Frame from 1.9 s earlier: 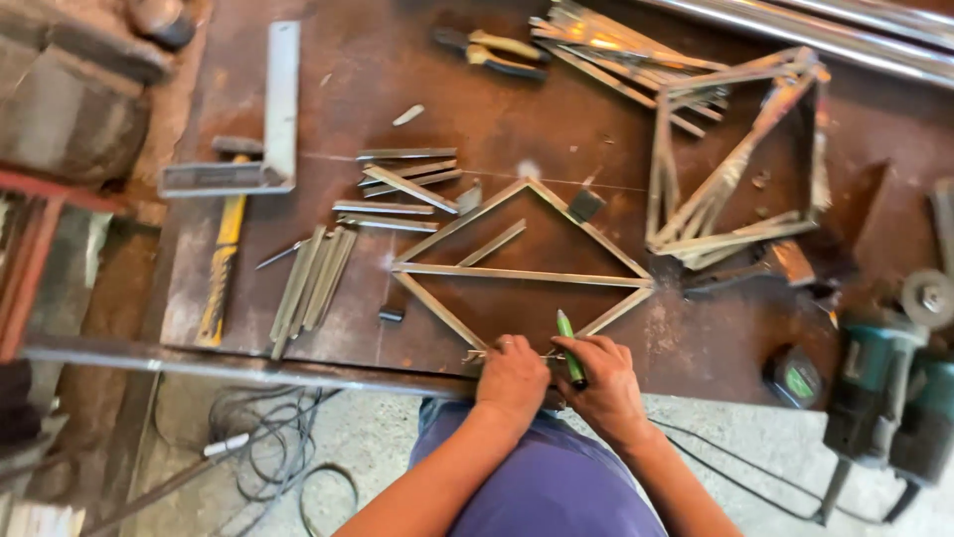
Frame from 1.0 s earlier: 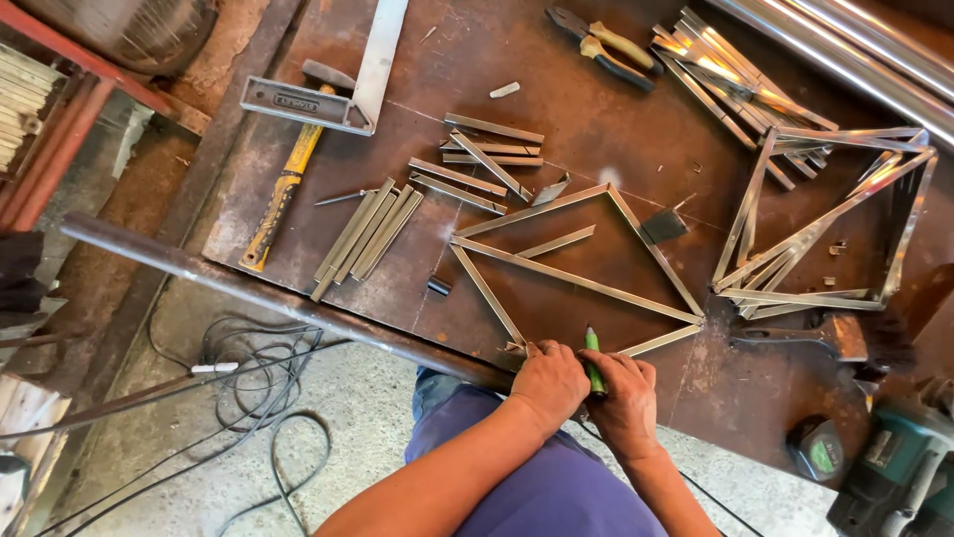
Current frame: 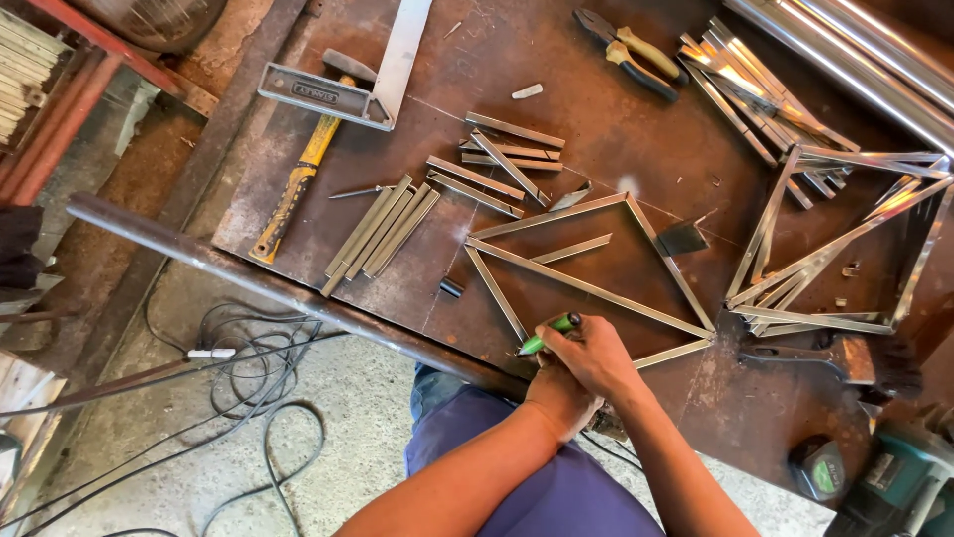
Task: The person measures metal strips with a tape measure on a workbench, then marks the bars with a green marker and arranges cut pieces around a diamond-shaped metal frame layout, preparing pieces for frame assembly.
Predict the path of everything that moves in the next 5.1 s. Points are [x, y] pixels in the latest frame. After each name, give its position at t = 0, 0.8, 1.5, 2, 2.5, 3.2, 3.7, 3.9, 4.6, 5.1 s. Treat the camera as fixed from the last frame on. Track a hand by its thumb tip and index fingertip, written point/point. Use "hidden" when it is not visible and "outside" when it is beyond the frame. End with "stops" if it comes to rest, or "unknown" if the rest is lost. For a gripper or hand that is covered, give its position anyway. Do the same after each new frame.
green marker: [546, 337] [654, 360] [655, 400] [653, 399] [651, 394] [726, 425] [724, 432] [720, 436] [733, 439] [721, 419]
short metal strip: [556, 364] [561, 366] [532, 364] [534, 362] [535, 363] [497, 306] [475, 199] stops
left hand: [601, 388]/[581, 379] [578, 381]/[573, 370] [563, 370]/[561, 366] [565, 369]/[563, 366] [566, 371]/[564, 370] [505, 317]/[508, 309] [491, 225]/[496, 211] [489, 226]/[494, 216] [482, 194]/[475, 205] [405, 270]/[394, 255]
right hand: [541, 338]/[539, 336] [652, 363]/[651, 348] [652, 403]/[650, 391] [651, 402]/[651, 392] [652, 398]/[648, 388] [730, 423]/[720, 414] [725, 429]/[715, 420] [720, 433]/[708, 425] [734, 434]/[723, 425] [721, 418]/[712, 411]

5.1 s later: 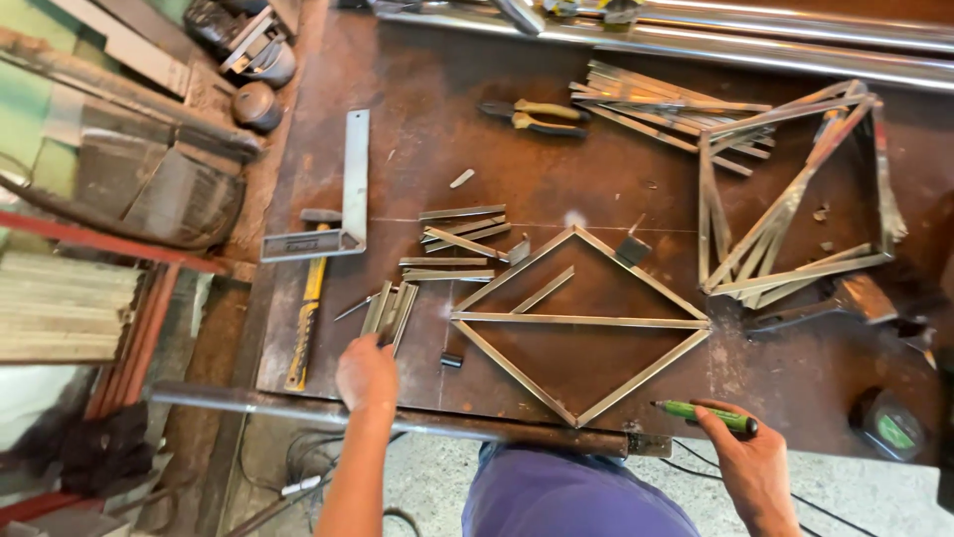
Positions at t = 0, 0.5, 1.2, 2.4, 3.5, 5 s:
green marker: [705, 415] [712, 414] [604, 389] [604, 393] [519, 378] [640, 417]
short metal strip: [385, 321] [409, 325] [563, 401] [579, 399] [581, 398] [541, 410]
left hand: [388, 353]/[376, 343] [397, 355]/[395, 346] [577, 402]/[572, 400] [586, 411]/[580, 400] [602, 417]/[594, 410] [557, 411]/[558, 408]
right hand: [701, 414]/[697, 408] [706, 414]/[706, 402] [606, 422]/[590, 386] [605, 426]/[590, 393] [514, 378]/[522, 389] [634, 421]/[634, 410]

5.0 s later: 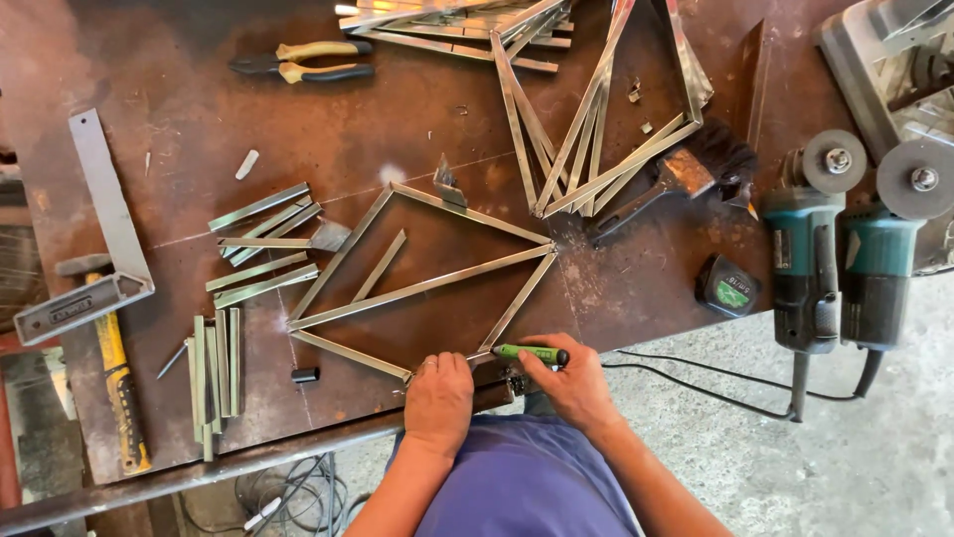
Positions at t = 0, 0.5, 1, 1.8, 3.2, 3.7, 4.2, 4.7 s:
green marker: [529, 354] [575, 341] [589, 345] [595, 350] [493, 348] [493, 349] [495, 349] [512, 328]
short metal strip: [450, 367] [439, 361] [203, 302] [219, 260] stops
short metal strip: hidden hidden hidden [252, 346] [466, 357] [466, 357] [467, 357] [479, 356]
left hand: [455, 371]/[455, 368] [432, 371]/[433, 367] [213, 311]/[203, 308] [273, 369]/[267, 367] [495, 357]/[485, 344] [496, 357]/[487, 343] [496, 357]/[487, 345] [495, 364]/[486, 355]
right hand: [523, 361]/[523, 347] [570, 343]/[566, 335] [585, 346]/[580, 339] [587, 355]/[582, 335] [508, 374]/[479, 345] [510, 372]/[479, 347] [508, 374]/[481, 345] [505, 347]/[499, 312]

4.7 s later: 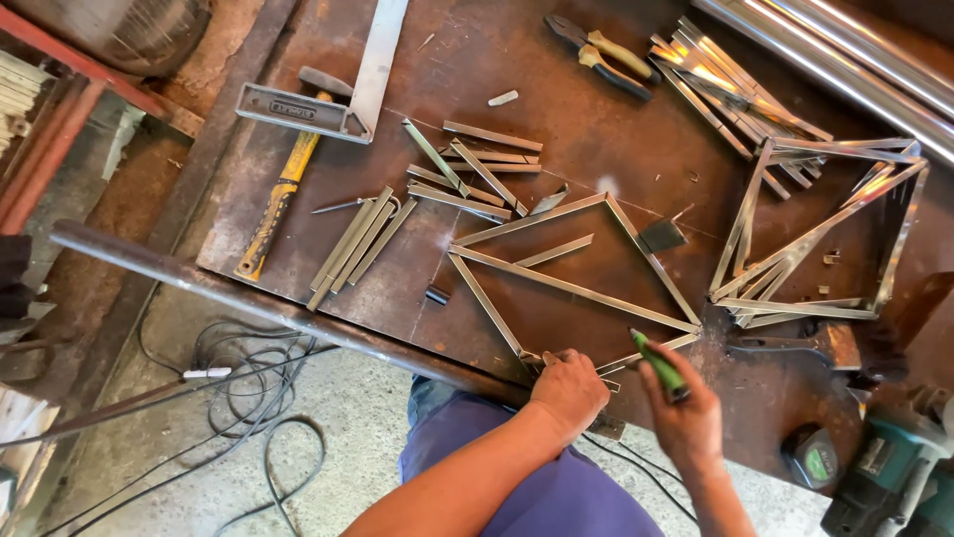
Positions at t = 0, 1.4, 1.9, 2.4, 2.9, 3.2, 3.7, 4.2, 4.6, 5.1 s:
green marker: [659, 364] [583, 332] [656, 401] [651, 396] [651, 396] [655, 398] [707, 420] [709, 424] [708, 423] [730, 411]
short metal strip: [569, 371] [568, 369] [559, 371] [557, 370] [557, 370] [558, 369] [436, 236] [471, 175] stops
short metal strip: hidden hidden hidden hidden hidden hidden hidden hidden [400, 254] [509, 332]
left hand: [582, 386]/[575, 374] [591, 383]/[583, 374] [566, 376]/[562, 376] [561, 375]/[561, 372] [561, 376]/[561, 373] [560, 373]/[560, 371] [452, 268]/[457, 267] [376, 243]/[367, 241] [387, 275]/[385, 277] [497, 340]/[494, 338]
right hand: [642, 376]/[653, 345] [576, 334]/[574, 321] [643, 399]/[649, 390] [645, 399]/[643, 390] [645, 397]/[645, 392] [649, 399]/[651, 394] [703, 418]/[695, 418] [707, 420]/[700, 415] [705, 420]/[693, 413] [710, 410]/[713, 381]

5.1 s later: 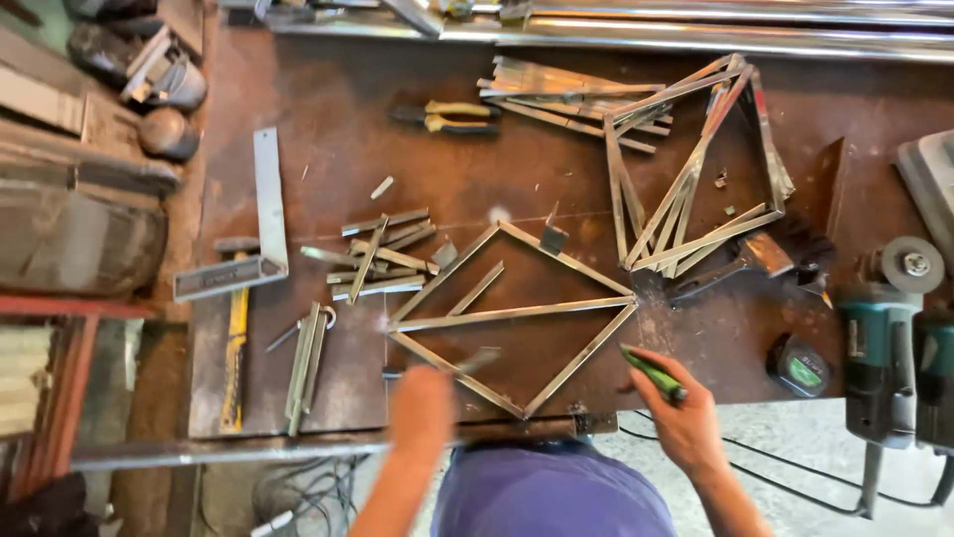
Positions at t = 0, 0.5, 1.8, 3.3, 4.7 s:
green marker: [653, 373] [556, 370] [549, 368] [472, 351] [555, 371]
short metal strip: [456, 371] [516, 383] stops
left hand: [446, 383]/[445, 381] [533, 384]/[524, 377] [541, 385]/[534, 375] [558, 387]/[550, 379] [534, 389]/[527, 381]
right hand: [634, 380]/[630, 351] [557, 406]/[543, 372] [552, 401]/[536, 370] [468, 362]/[465, 348] [565, 398]/[542, 372]

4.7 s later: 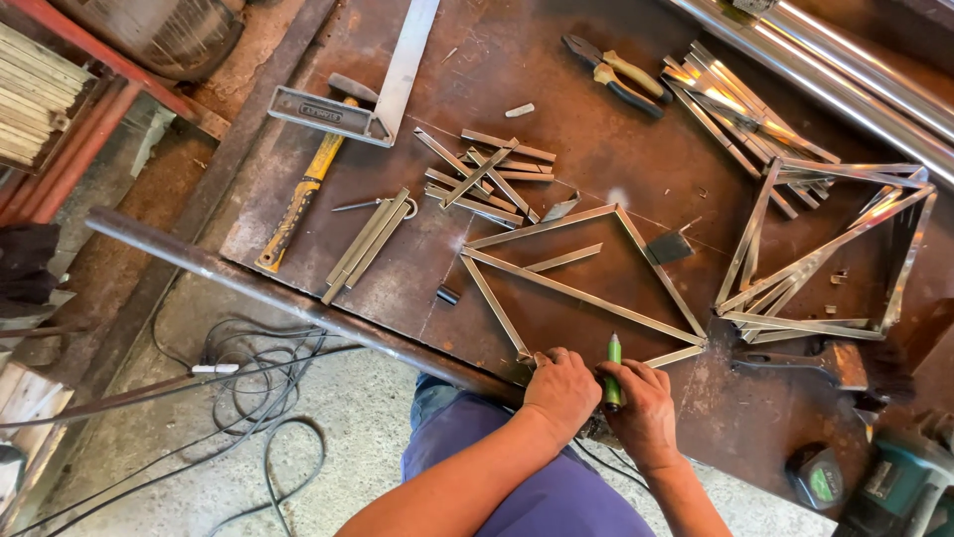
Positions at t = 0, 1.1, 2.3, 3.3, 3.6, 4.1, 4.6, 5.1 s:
green marker: [613, 371] [613, 373] [547, 335] [635, 336] [660, 389] [649, 391] [673, 397] [710, 424]
short metal strip: [566, 365] [564, 369] [570, 370] [565, 370] [557, 370] [550, 369] [554, 371] [480, 214]
left hand: [576, 379]/[570, 368] [577, 380]/[570, 373] [595, 383]/[587, 385] [583, 381]/[568, 366] [568, 374]/[562, 375] [566, 370]/[561, 371] [569, 369]/[565, 373] [463, 221]/[465, 222]
right hand: [608, 399]/[602, 367] [607, 397]/[600, 368] [541, 339]/[542, 339] [630, 339]/[628, 328] [651, 391]/[650, 380] [633, 389]/[633, 381] [669, 394]/[666, 388] [711, 422]/[698, 416]

